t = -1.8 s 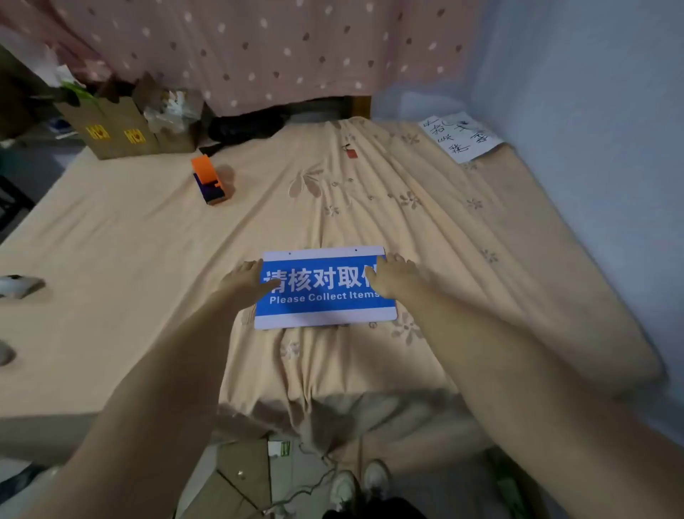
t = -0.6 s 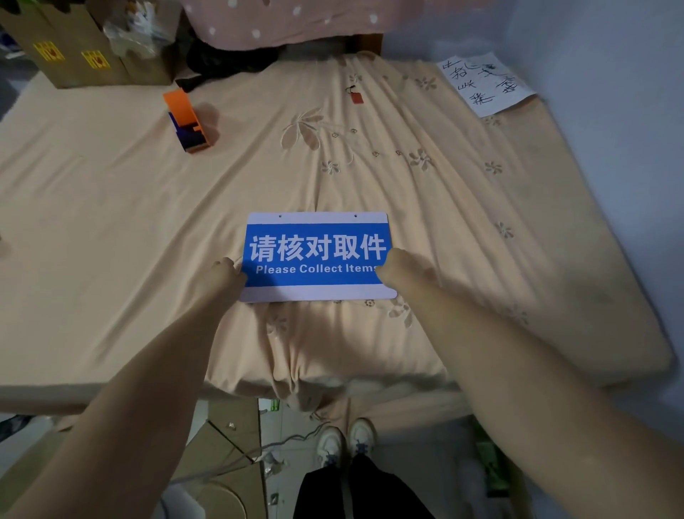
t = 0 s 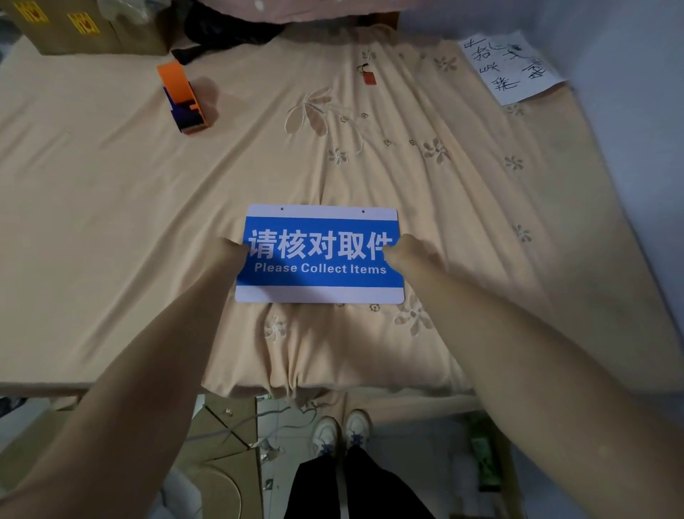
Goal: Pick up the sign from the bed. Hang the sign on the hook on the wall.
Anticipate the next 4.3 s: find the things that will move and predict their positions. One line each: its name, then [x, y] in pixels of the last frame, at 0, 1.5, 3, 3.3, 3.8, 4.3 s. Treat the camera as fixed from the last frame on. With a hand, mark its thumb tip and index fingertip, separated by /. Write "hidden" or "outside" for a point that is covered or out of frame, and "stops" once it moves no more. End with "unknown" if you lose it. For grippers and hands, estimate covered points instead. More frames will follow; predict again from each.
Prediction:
blue and white sign: [321, 253] [329, 125] hidden hidden hidden hidden
left hand: [247, 247]/[247, 256] [230, 128]/[214, 110] unknown
right hand: [385, 248]/[390, 259] [435, 139]/[427, 138] unknown

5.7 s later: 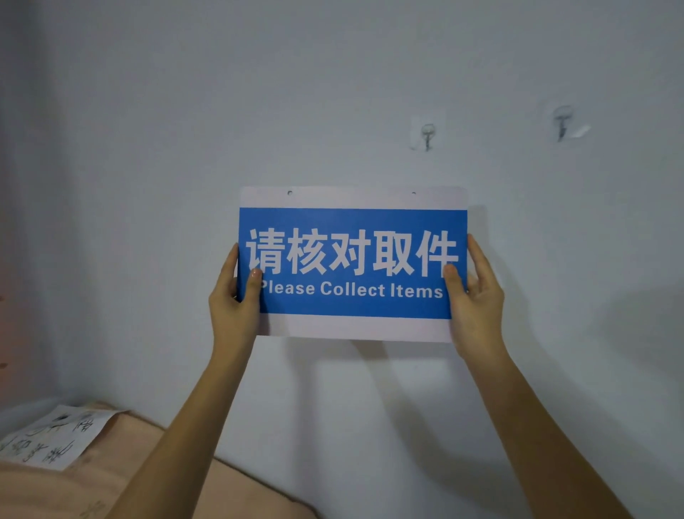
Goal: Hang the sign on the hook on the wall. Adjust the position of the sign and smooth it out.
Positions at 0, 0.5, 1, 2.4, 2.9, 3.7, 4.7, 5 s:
blue and white sign: [352, 264] [417, 243] [466, 219] [469, 209] [477, 200] [477, 196] [477, 208] [477, 207]
left hand: [254, 268]/[235, 244] [319, 243]/[299, 220] [366, 219]/[347, 198] [382, 210]/[369, 189] [385, 202]/[376, 182] [384, 198]/[374, 181] [385, 210]/[377, 192] [388, 210]/[378, 193]
right hand: [447, 263]/[467, 232] [519, 242]/[541, 211] [578, 219]/[607, 183] [583, 210]/[613, 174] [595, 198]/[627, 161] [591, 190]/[623, 154] [586, 205]/[617, 170] [589, 204]/[619, 168]

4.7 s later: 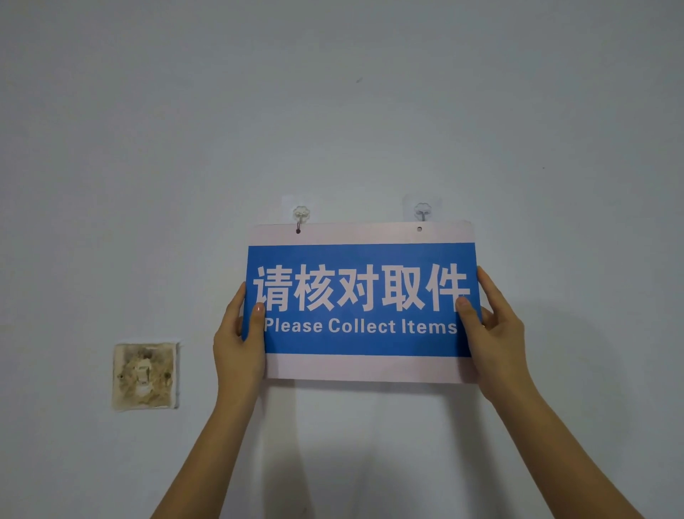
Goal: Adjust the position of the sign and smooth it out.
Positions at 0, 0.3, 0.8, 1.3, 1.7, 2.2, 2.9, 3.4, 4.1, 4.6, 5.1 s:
left hand: [256, 303]/[245, 280] [260, 304]/[246, 281] [270, 305]/[253, 282] [267, 302]/[251, 280] [260, 299]/[244, 275] [268, 304]/[253, 282] stops
right hand: [459, 297]/[475, 264] [462, 296]/[477, 263] [473, 284]/[487, 251] [469, 295]/[484, 262] [458, 308]/[474, 280] [474, 291]/[488, 256] [474, 288]/[487, 254] [481, 277]/[493, 244] [468, 293]/[481, 263] [468, 298]/[476, 281] [467, 297]/[476, 294]

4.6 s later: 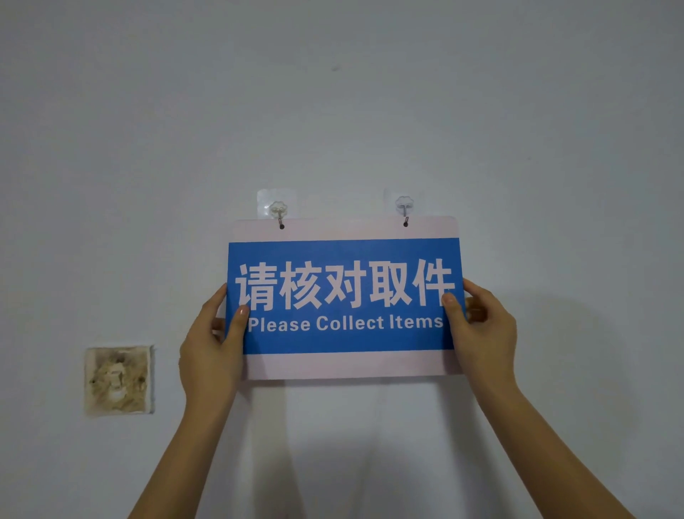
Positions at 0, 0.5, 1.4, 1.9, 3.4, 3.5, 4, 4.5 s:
left hand: [239, 305]/[224, 280] [243, 303]/[221, 281] [236, 338]/[225, 322] [236, 359]/[225, 347] [289, 262]/[259, 229] [289, 263]/[259, 228] [272, 314]/[238, 280] [344, 378]/[323, 333]
right hand: [450, 292]/[460, 275] [450, 292]/[460, 289] [456, 329]/[457, 322] [458, 346]/[459, 341] [413, 260]/[430, 221] [414, 262]/[431, 223] [425, 311]/[446, 273] [374, 383]/[381, 334]

